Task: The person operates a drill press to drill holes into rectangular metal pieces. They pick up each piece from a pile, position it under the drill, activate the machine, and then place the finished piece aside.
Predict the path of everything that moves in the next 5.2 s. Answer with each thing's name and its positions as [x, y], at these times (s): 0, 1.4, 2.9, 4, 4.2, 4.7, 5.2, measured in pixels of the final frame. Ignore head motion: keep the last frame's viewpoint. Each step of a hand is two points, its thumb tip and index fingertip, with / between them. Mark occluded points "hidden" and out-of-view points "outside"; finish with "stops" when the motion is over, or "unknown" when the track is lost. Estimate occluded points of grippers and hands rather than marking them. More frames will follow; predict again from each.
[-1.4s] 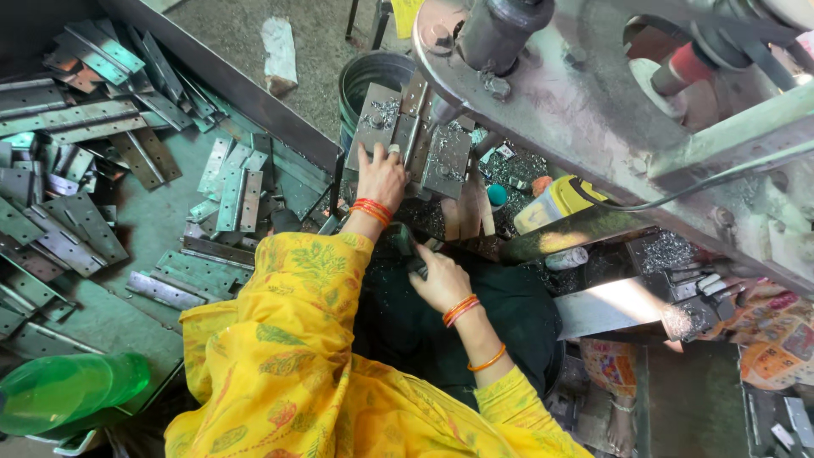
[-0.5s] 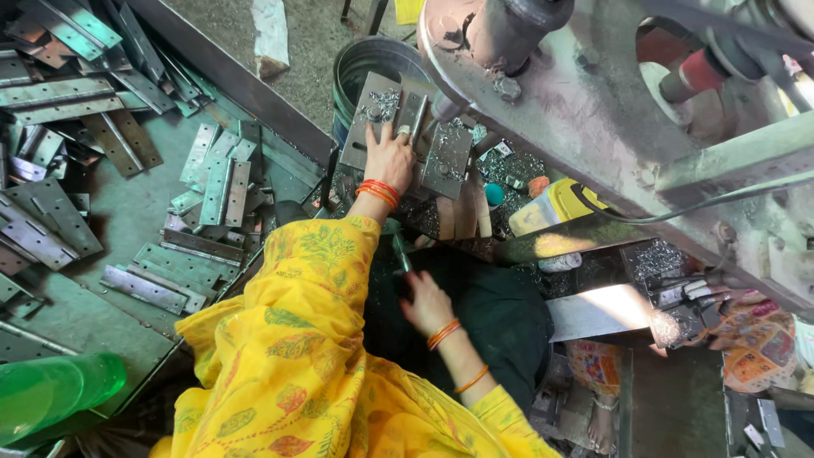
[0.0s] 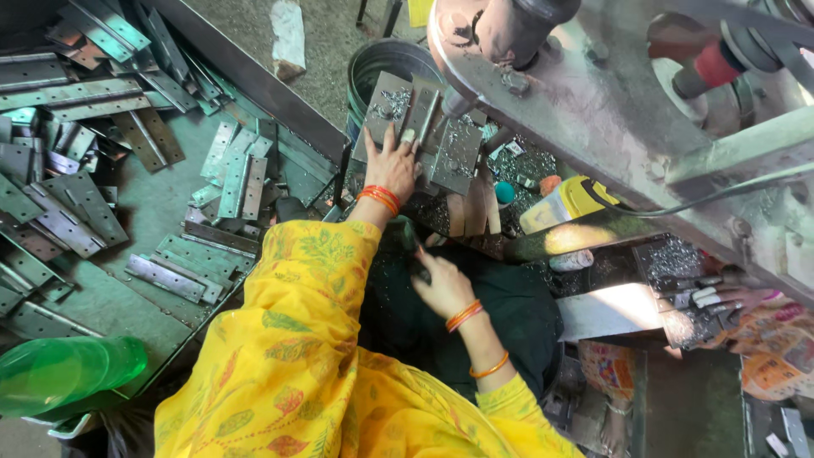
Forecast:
drill press feed lever with black grip: [416, 257] [420, 260] [436, 274] [415, 268] [412, 270] [418, 255] [418, 251]
steel hinge: [425, 117] [416, 162] [419, 163] [422, 145] [421, 143] [420, 134] [418, 131]
left hand: [417, 169]/[413, 145] [403, 200]/[403, 181] [412, 205]/[410, 162] [415, 190]/[416, 153] [414, 187]/[413, 154] [414, 171]/[408, 156] [411, 169]/[410, 147]
right hand: [415, 283]/[418, 257] [414, 276]/[415, 251] [425, 226]/[427, 208] [408, 298]/[410, 269] [406, 301]/[406, 276] [416, 280]/[420, 253] [417, 269]/[421, 245]

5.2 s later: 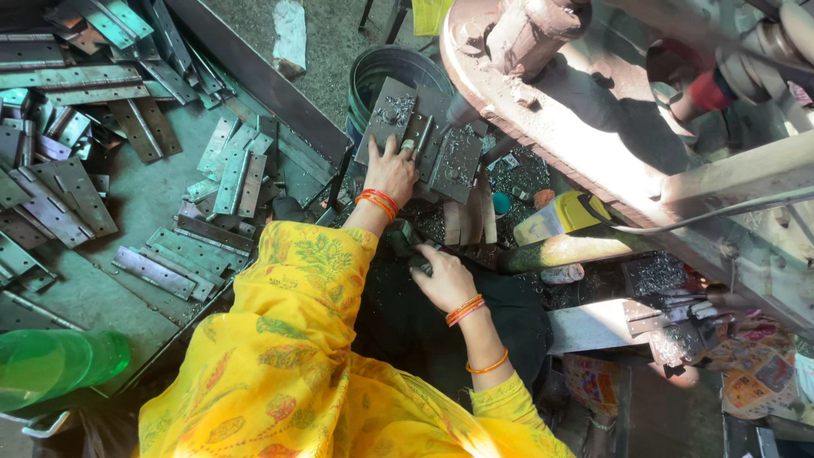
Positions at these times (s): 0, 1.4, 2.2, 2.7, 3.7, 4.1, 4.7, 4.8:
drill press feed lever with black grip: [415, 256] [406, 281] [409, 282] [411, 265] [414, 265] [412, 264] [405, 284] [405, 281]
steel hinge: [420, 137] [422, 130] [432, 112] stops
steel hinge: [239, 183] [239, 183] [239, 183] [243, 178] [405, 160] [415, 157] [420, 151] [418, 147]
left hand: [412, 174]/[411, 153] [415, 180]/[414, 158] [426, 162]/[421, 137] [284, 177]/[269, 153] [398, 216]/[407, 177] [414, 194]/[413, 173] [409, 195]/[417, 170] [409, 190]/[407, 169]
right hand: [413, 274]/[418, 250] [400, 305]/[402, 278] [403, 308]/[404, 281] [407, 277]/[409, 256] [408, 281]/[413, 256] [404, 284]/[410, 257] [396, 312]/[396, 283] [401, 308]/[402, 279]

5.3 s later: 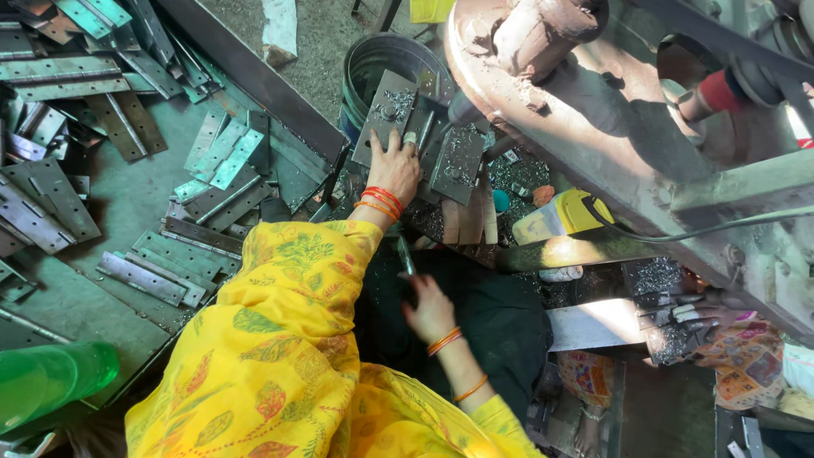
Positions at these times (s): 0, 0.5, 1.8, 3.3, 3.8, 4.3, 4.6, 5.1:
drill press feed lever with black grip: [410, 276] [417, 262] [407, 278] [440, 282] stops
steel hinge: [421, 134] [422, 130] [435, 106] [444, 184] [439, 156] [423, 184] [426, 196] [413, 228]
left hand: [416, 169]/[411, 154] [414, 165]/[412, 162] [428, 152]/[420, 125] [434, 177]/[429, 162] [404, 161]/[407, 138] [409, 205]/[412, 186] [406, 210]/[414, 184] [406, 189]/[409, 151]
right hand: [403, 300]/[406, 272] [416, 278]/[419, 254] [402, 307]/[403, 279] [452, 222]/[468, 199] [439, 207]/[441, 195] [417, 235]/[429, 203] [416, 236]/[415, 217] [436, 223]/[435, 203]

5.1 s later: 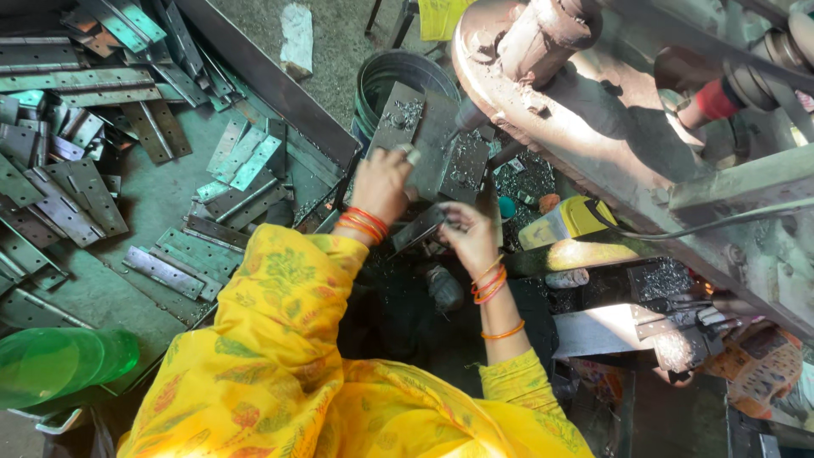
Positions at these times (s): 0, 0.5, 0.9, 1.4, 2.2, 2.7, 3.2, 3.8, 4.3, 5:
drill press feed lever with black grip: [441, 282] [441, 282] [441, 282] [441, 282] [415, 284] [426, 261] [414, 281] [409, 282] [422, 266] [421, 272]
steel hinge: [417, 229] [417, 186] [415, 176] [419, 180] [428, 158] [428, 145] [431, 141] [435, 129] [437, 123] [437, 118]
left hand: [411, 193]/[413, 157] [391, 158]/[386, 124] [409, 181]/[406, 159] [416, 219]/[411, 185] [416, 202]/[412, 184] [420, 176]/[419, 160] [418, 174]/[417, 160] [424, 164]/[425, 147] [424, 166]/[423, 144] [425, 159]/[419, 142]
right hand: [439, 226]/[438, 206] [419, 223]/[403, 206] [421, 223]/[410, 212] [435, 225]/[420, 205] [409, 309]/[410, 276] [426, 275]/[431, 250] [409, 305]/[410, 274] [405, 307]/[405, 279] [420, 281]/[424, 256] [421, 286]/[425, 261]

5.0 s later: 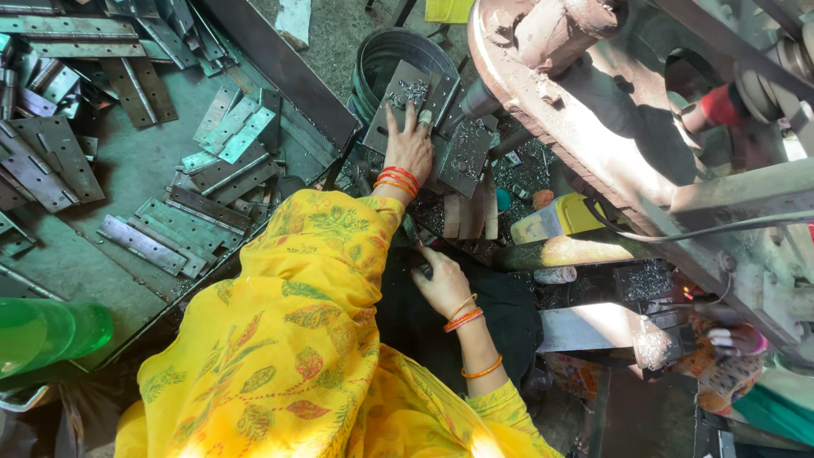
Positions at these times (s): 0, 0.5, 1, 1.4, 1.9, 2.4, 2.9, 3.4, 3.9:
drill press feed lever with black grip: [420, 257] [408, 271] [422, 239] [421, 239] [420, 243] [423, 244] [422, 246] [412, 252] [406, 263]
steel hinge: [239, 130] [239, 130] [239, 130] [245, 117] [226, 117] [346, 126] [425, 151] [427, 138] [434, 131]
left hand: [429, 143]/[424, 126] [433, 144]/[434, 123] [276, 141]/[266, 121] [261, 140]/[240, 118] [238, 115]/[236, 109] [329, 115]/[334, 76] [419, 192]/[410, 151] [414, 185]/[425, 140] [418, 178]/[417, 152]
right hand: [416, 271]/[421, 247] [402, 291]/[406, 266] [416, 247]/[422, 228] [416, 247]/[420, 229] [417, 252]/[421, 234] [415, 253]/[420, 234] [414, 255]/[421, 235] [405, 270]/[414, 243] [400, 287]/[400, 260]

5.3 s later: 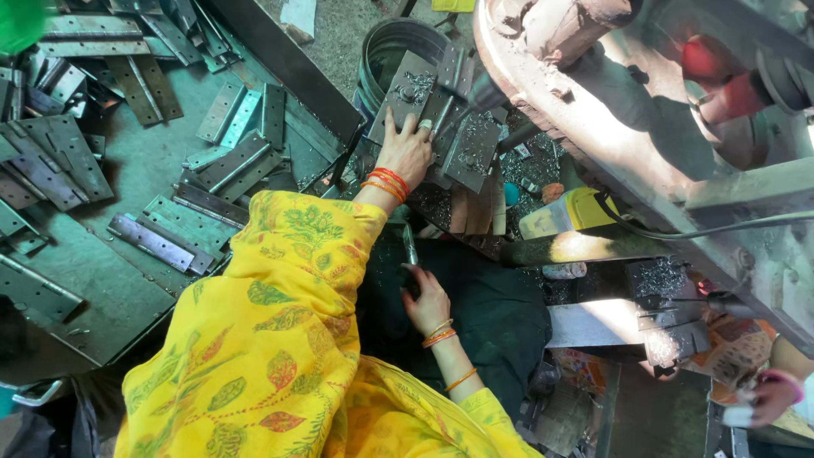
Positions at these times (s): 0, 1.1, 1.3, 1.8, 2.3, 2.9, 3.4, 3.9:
drill press feed lever with black grip: [411, 271] [401, 267] [414, 247] [403, 266] [413, 256] [425, 251] [442, 273] [442, 273]
steel hinge: [439, 118] [438, 111] [444, 100] [445, 95] [449, 96] [435, 148] [445, 186] [448, 164]
left hand: [426, 150]/[424, 138] [424, 144]/[426, 125] [427, 145]/[428, 121] [430, 135]/[427, 112] [431, 137]/[426, 127] [413, 184]/[413, 168] [436, 169]/[442, 156] [414, 143]/[421, 112]
right hand: [403, 291]/[407, 263] [393, 292]/[398, 266] [405, 270]/[411, 244] [396, 288]/[405, 259] [405, 282]/[411, 255] [418, 261]/[426, 238] [457, 228]/[468, 204] [464, 203]/[474, 185]

